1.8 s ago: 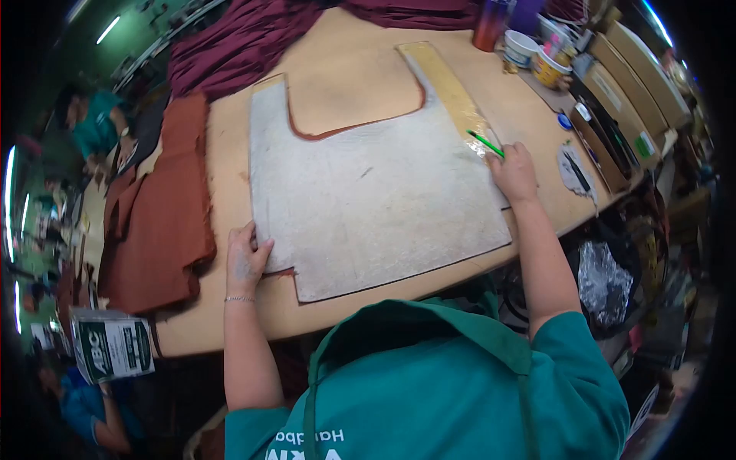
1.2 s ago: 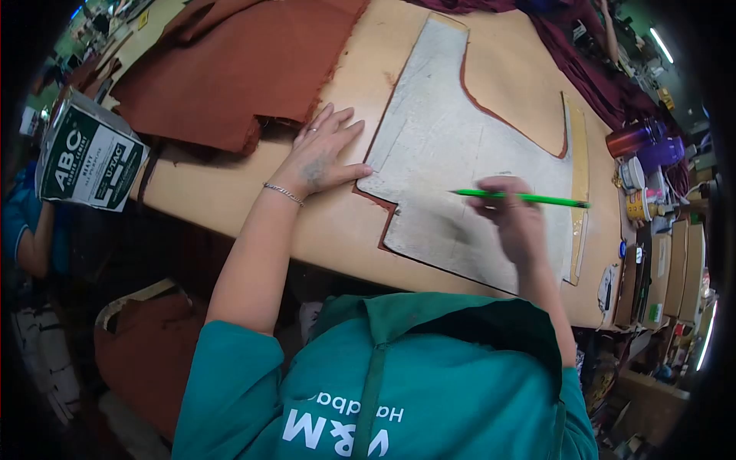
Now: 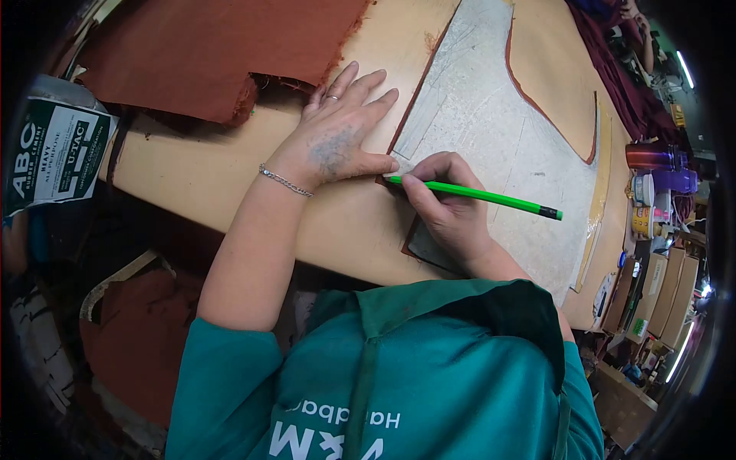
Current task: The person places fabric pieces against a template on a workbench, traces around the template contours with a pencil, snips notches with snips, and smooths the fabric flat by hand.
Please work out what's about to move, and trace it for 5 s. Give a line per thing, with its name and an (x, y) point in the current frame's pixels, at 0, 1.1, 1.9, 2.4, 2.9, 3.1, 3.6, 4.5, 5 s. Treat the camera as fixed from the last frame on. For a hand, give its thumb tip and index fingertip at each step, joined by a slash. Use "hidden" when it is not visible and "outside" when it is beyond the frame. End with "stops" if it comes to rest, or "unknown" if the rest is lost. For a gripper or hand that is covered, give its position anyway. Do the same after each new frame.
green pencil: (474, 194) (512, 207) (493, 236) (498, 225) (489, 236) (519, 200) (465, 81) (479, 23) (459, 41)
left hand: (386, 164)/(389, 93) (385, 163)/(387, 94) (412, 249)/(410, 179) (410, 250)/(412, 179) (404, 248)/(411, 178) (415, 252)/(413, 177) (469, 223)/(471, 165) stops
right hand: (407, 180)/(418, 182) (446, 198)/(458, 202) (419, 224)/(439, 224) (422, 225)/(439, 223) (416, 231)/(432, 229) (456, 205)/(465, 210) (417, 117)/(426, 118) (437, 50)/(449, 48) (412, 77)/(422, 75)

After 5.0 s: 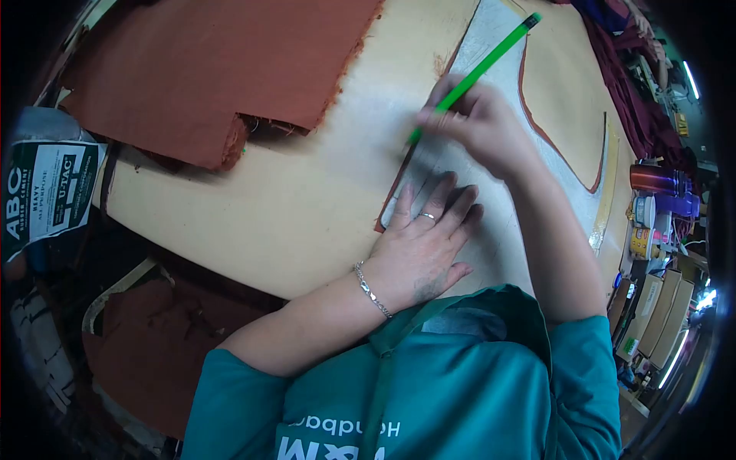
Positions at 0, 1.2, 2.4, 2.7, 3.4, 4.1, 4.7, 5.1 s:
green pencil: (474, 77) (487, 49) (570, 64) (583, 154) (588, 136) (561, 16) outside outside
left hand: (469, 269)/(475, 213) (468, 269)/(477, 212) (467, 270)/(480, 211) (487, 241)/(488, 188) (510, 25)/(499, 4) (503, 13)/outside (509, 18)/(505, 3) (508, 16)/(506, 4)
right hand: (418, 118)/(430, 115) (439, 77)/(448, 78) (527, 39)/(524, 49) (558, 128)/(556, 138) (566, 111)/(562, 120) (554, 15)/(542, 21) outside outside

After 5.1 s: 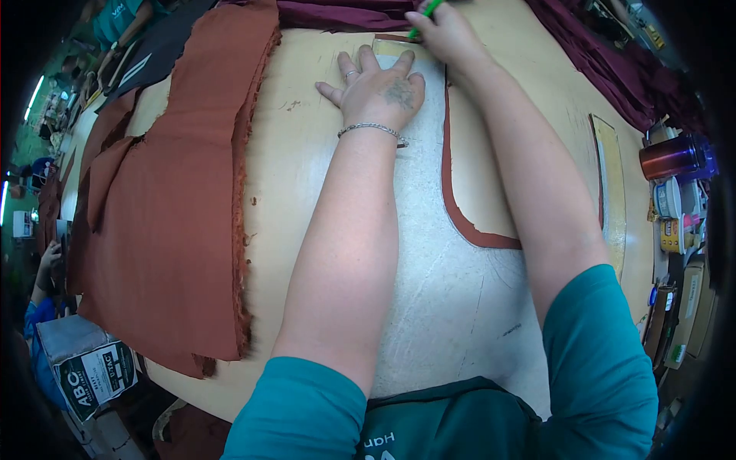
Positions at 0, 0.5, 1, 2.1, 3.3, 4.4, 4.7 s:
green pencil: (428, 11) (431, 31) (404, 24) (520, 47) (509, 43) (524, 227) (564, 145)
right hand: (409, 11)/(416, 15) (410, 11)/(420, 15) (394, 9)/(402, 10) (484, 35)/(482, 46) (477, 36)/(478, 44) (473, 242)/(480, 231) (545, 136)/(536, 138)

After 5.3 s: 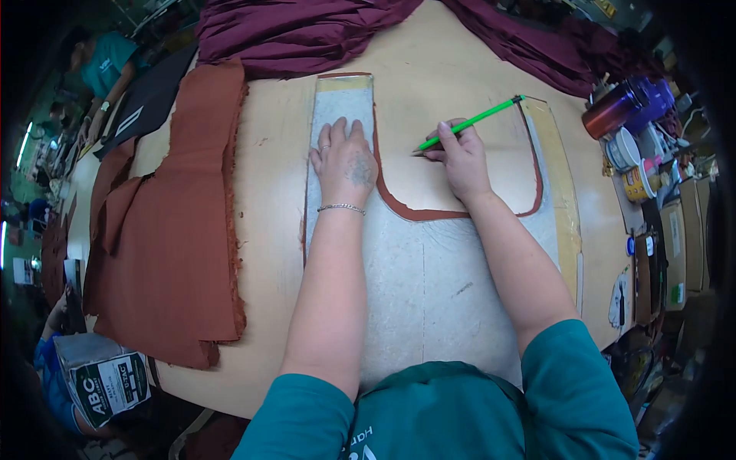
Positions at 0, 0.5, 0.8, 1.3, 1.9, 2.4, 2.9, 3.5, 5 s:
green pencil: (468, 123) (468, 124) (468, 124) (467, 122) (468, 122) (467, 122) (467, 122) (467, 122) (428, 80)
left hand: (362, 147)/(356, 126) (362, 139)/(359, 121) (361, 138)/(360, 120) (410, 159)/(406, 144) (411, 154)/(408, 145) (410, 152)/(407, 145) (365, 123)/(365, 113) (358, 138)/(356, 122) (361, 139)/(361, 120)
right hand: (442, 123)/(438, 129) (440, 124)/(437, 129) (440, 123)/(436, 130) (443, 120)/(440, 129) (437, 124)/(438, 129) (431, 130)/(436, 129) (431, 129)/(435, 130) (430, 129)/(434, 130) (412, 113)/(408, 108)

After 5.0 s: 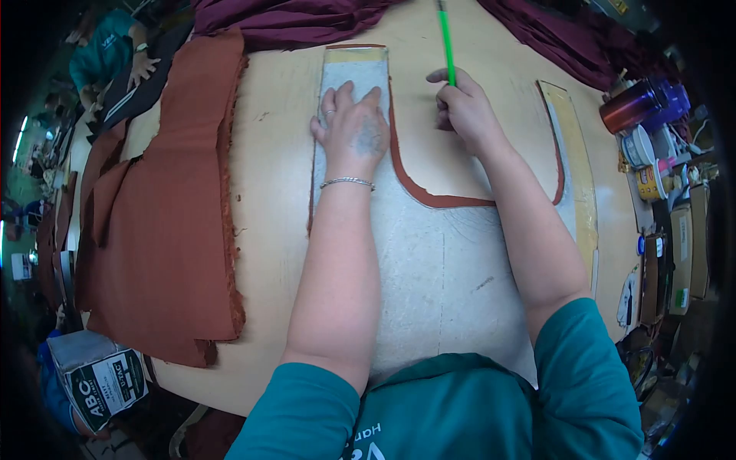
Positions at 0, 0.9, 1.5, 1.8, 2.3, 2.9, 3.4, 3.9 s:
green pencil: (449, 55) (392, 47) (443, 90) (481, 184) (474, 190) stops
black thread snips: (630, 305) (630, 305) (630, 305) (630, 305) (629, 299) (623, 211) (416, 84) (451, 83)
left hand: (375, 115)/(376, 94) (375, 114)/(376, 93) (372, 115)/(375, 94) (377, 113)/(377, 95) (382, 99)/(375, 81) (396, 78)/(388, 75) (386, 74)/(377, 73) (374, 67)/(365, 69)
right hand: (434, 89)/(429, 84) (401, 73)/(409, 71) (461, 109)/(461, 99) (529, 199)/(533, 176) (622, 307)/(631, 300) (611, 219)/(619, 202) (417, 93)/(426, 81) (447, 92)/(459, 85)

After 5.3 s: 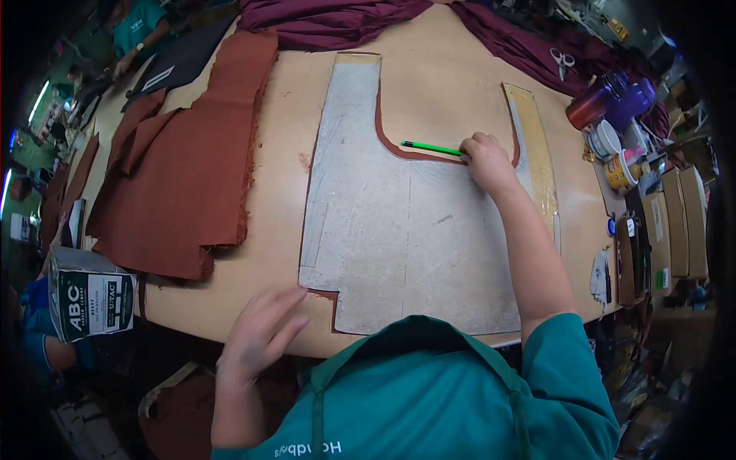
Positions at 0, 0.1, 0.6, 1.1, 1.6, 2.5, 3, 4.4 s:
green pencil: (451, 152) (452, 151) (434, 81) (419, 62) (390, 120) (410, 104) (390, 88) (393, 109)
left hand: (306, 325)/(302, 294) (344, 278)/(339, 243) (368, 114)/(366, 96) (367, 93)/(370, 78) (369, 93)/(371, 79) (390, 171)/(366, 129) unknown
right hand: (467, 157)/(465, 149) (467, 154)/(467, 146) (406, 79)/(409, 84) (390, 65)/(396, 64) (378, 116)/(377, 108) (383, 115)/(388, 111) (377, 107)/(381, 101) (399, 143)/(404, 134)

